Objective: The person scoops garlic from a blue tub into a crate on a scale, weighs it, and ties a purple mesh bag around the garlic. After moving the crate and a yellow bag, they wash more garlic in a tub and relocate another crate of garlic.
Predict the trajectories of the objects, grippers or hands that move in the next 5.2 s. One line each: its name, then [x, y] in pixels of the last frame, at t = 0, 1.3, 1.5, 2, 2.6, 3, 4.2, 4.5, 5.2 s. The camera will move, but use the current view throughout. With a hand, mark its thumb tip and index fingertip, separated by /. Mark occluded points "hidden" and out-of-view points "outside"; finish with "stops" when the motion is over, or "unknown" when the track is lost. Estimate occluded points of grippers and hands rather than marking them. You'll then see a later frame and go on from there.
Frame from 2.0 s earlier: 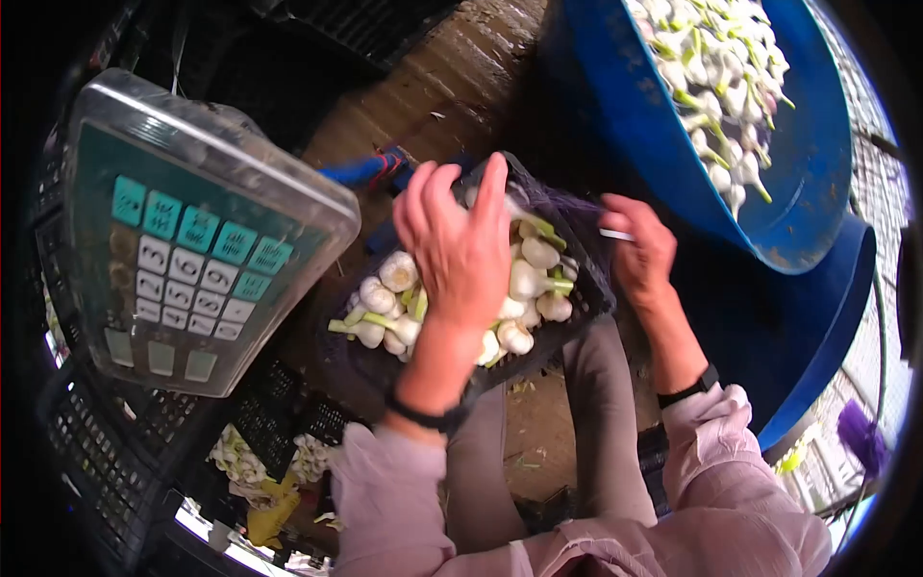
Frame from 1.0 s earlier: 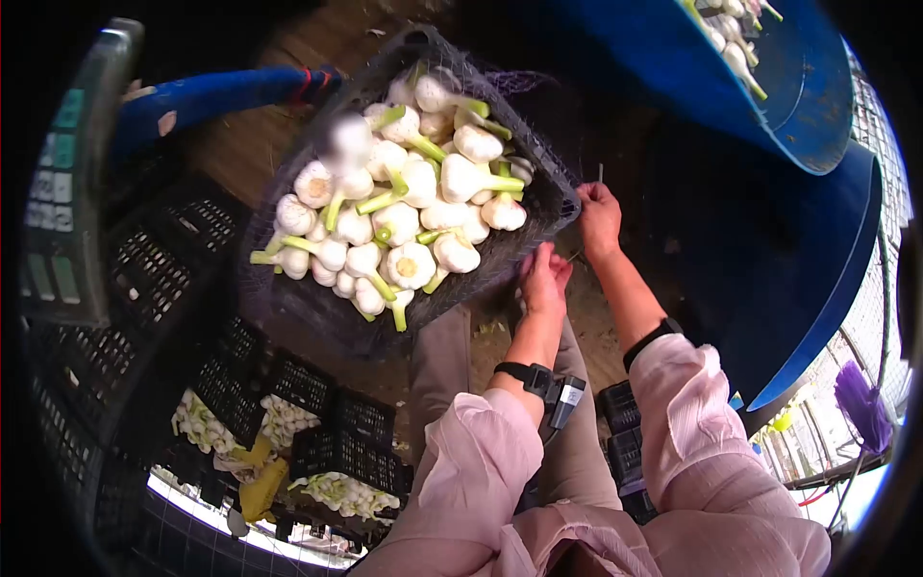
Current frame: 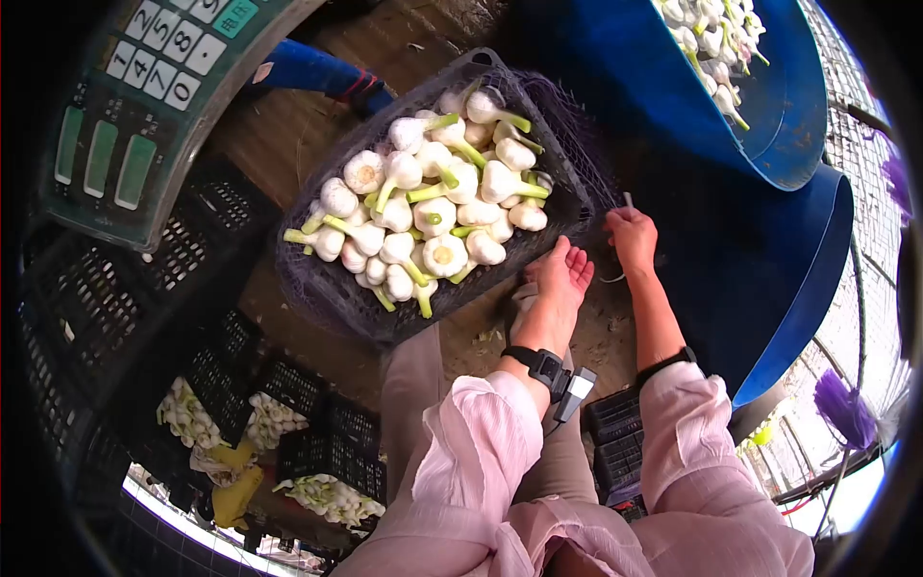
purple mesh bag of garlic: [430, 199] [413, 209] [412, 215] [412, 218] [375, 222] [378, 218] [348, 225] [343, 231] [394, 209]
white tie string: [627, 216] [608, 299] [495, 301] [451, 326] [466, 322] [476, 319] [428, 306] [413, 302] hidden
left hand: [562, 234]/[571, 244] [430, 342]/[410, 333] [350, 325]/[329, 304] [374, 335]/[380, 335] [371, 362]/[379, 365] [339, 368]/[350, 366] [319, 377]/[316, 357] [333, 382]/[330, 362] [308, 361]/[337, 361]
right hand: [610, 212]/[608, 218] [571, 302]/[580, 287] [461, 320]/[475, 295] [418, 336]/[427, 341] [433, 310]/[441, 300] [412, 312]/[420, 311] [331, 270]/[340, 268] [350, 283]/[370, 282] [382, 323]/[393, 322]

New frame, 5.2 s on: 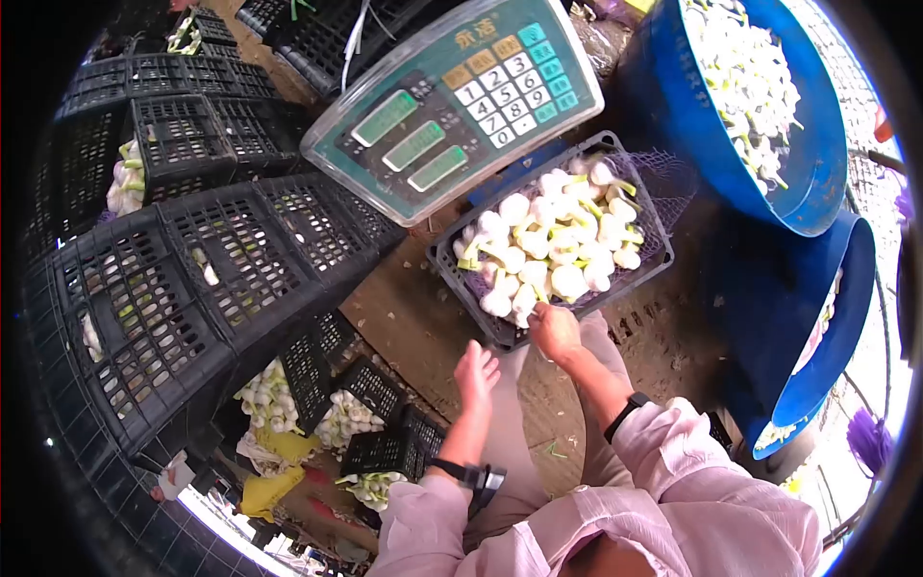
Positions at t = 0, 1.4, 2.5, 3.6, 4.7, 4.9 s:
purple mesh bag of garlic: [552, 238] [527, 242] [553, 232] [547, 238] [551, 231] [545, 237]
white tie string: hidden hidden [549, 254] [648, 241] hidden hidden
left hand: [469, 341]/[483, 348] [497, 290]/[527, 313] [542, 228]/[559, 243] [564, 262]/[574, 275] [585, 278]/[588, 283] [614, 289]/[601, 276]
right hand: [531, 319]/[537, 320] [519, 267]/[523, 268] [558, 258]/[559, 252] [643, 240]/[657, 235] [588, 255]/[600, 273] [574, 278]/[585, 274]

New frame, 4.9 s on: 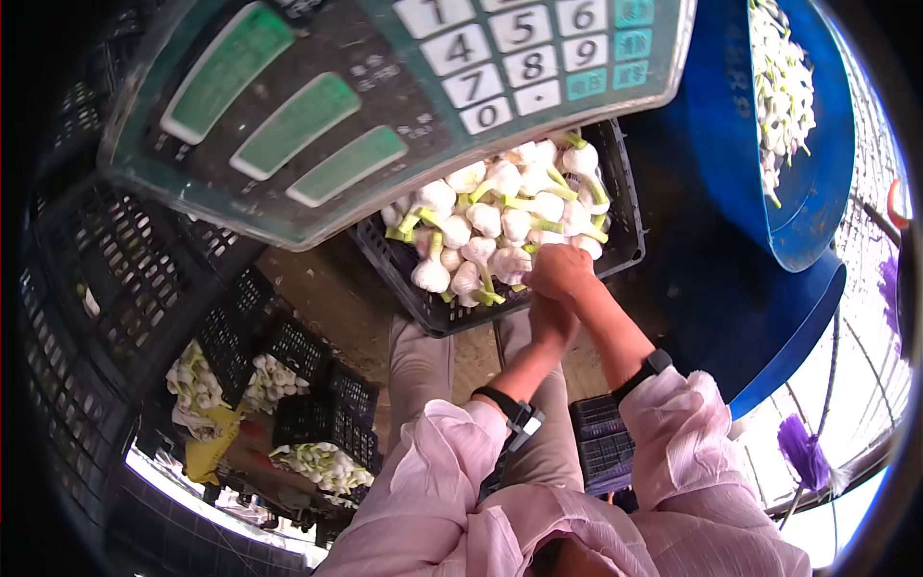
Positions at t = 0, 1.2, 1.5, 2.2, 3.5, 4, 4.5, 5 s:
purple mesh bag of garlic: [502, 221] [524, 209] [518, 207] [509, 207] [516, 206] [509, 211] [517, 209] [507, 210]
white tie string: hidden [688, 302] [644, 259] [555, 287] [563, 322] hidden hidden hidden
left hand: [577, 290]/[562, 272] [554, 255]/[558, 276] [551, 264]/[554, 275] [552, 251]/[548, 260] [549, 254]/[546, 262] [550, 254]/[541, 265] [565, 259]/[567, 258] [542, 279]/[540, 274]
right hand: [532, 277]/[545, 270] [666, 290]/[648, 295] [632, 232]/[614, 233] [456, 211]/[450, 206] [575, 272]/[567, 279] [617, 301]/[609, 296] [537, 284]/[530, 272] [518, 285]/[527, 282]

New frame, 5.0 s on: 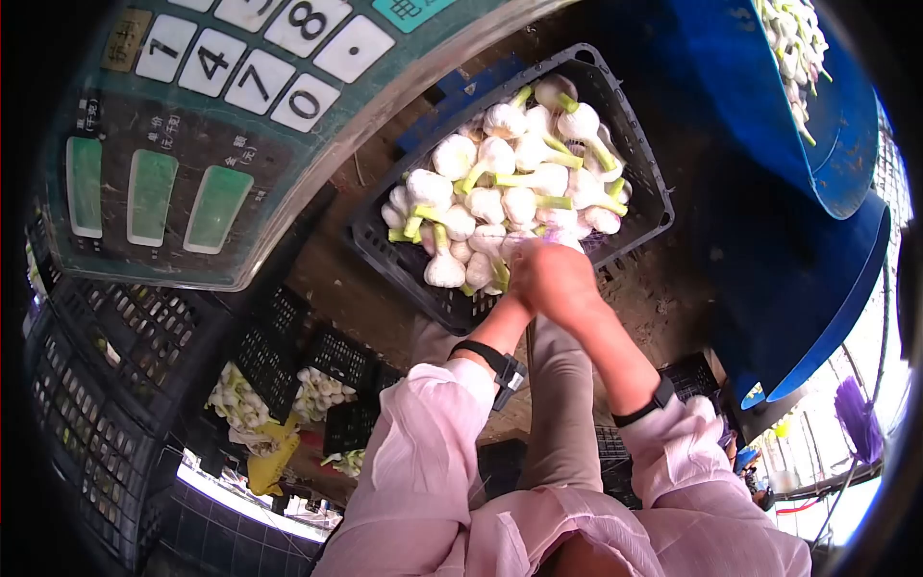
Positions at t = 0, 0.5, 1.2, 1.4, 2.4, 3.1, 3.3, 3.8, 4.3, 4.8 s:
black plastic crate: [513, 190] [513, 190] [513, 190] [513, 190] [513, 190] [513, 190] [513, 190] [518, 212] [543, 375] outside
purple mesh bag of garlic: [508, 190] [502, 190] [516, 190] [521, 183] [523, 178] [517, 183] [517, 185] [513, 210] [512, 415] outside
white tie string: hidden [487, 307] [577, 252] [594, 243] [559, 219] [544, 231] [533, 223] [529, 211] [526, 459] hidden
left hand: [563, 260]/[561, 254] [562, 226]/[561, 234] [561, 247]/[542, 245] [562, 250]/[559, 247] [545, 232]/[548, 228] [517, 214]/[511, 209] [478, 235]/[446, 200] [402, 263]/[407, 265] [327, 434]/[327, 426] outside
right hand: [526, 273]/[536, 268] [527, 275]/[521, 267] [589, 233]/[582, 240] [588, 246]/[585, 248] [565, 219]/[568, 217] [561, 254]/[567, 252] [597, 230]/[606, 211] [623, 141]/[622, 138] [726, 440]/[718, 438] unknown

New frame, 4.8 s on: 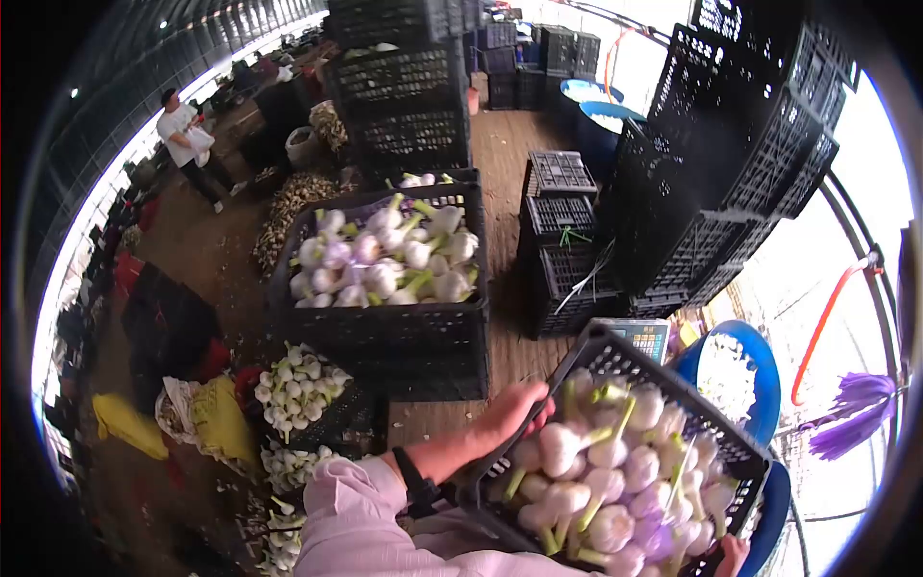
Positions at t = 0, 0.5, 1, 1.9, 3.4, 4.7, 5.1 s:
black plastic crate: [617, 469] [342, 333] [318, 205] [345, 188] [339, 215] [361, 212] [361, 190]
purple mesh bag of garlic: [617, 473] [383, 343] [311, 199] [340, 185] [312, 189] [331, 167] [331, 167]
white tie string: [675, 483] [532, 283] [384, 150] [394, 134] [383, 131] [380, 128] hidden
left hand: [541, 388]/[550, 412] [203, 231]/[229, 256] [205, 187]/[218, 195] [250, 160]/[262, 173] [220, 188]/[237, 189] outside [322, 569]/[313, 564]
right hand: [747, 532]/[740, 534] [682, 382]/[669, 389] [366, 176]/[365, 187] [530, 122]/[523, 138] [505, 125]/[497, 140] [587, 174]/[570, 173] [564, 459]/[566, 460]

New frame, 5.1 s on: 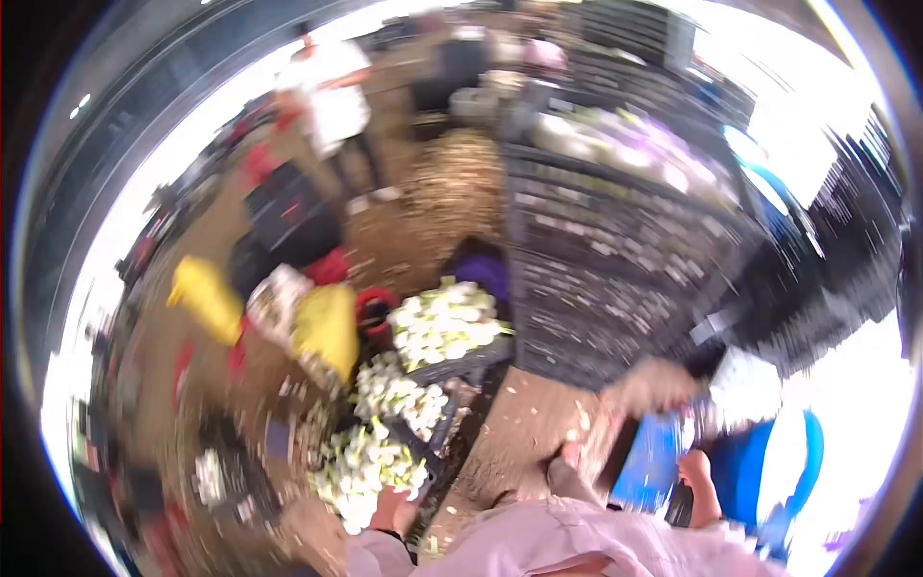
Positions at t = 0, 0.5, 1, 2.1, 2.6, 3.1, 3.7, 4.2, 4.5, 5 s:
left hand: [409, 497]/[398, 490] [441, 519]/[435, 510] [589, 554]/[585, 537] outside outside outside outside outside outside outside
right hand: [676, 452]/[676, 454] outside outside outside outside outside unknown

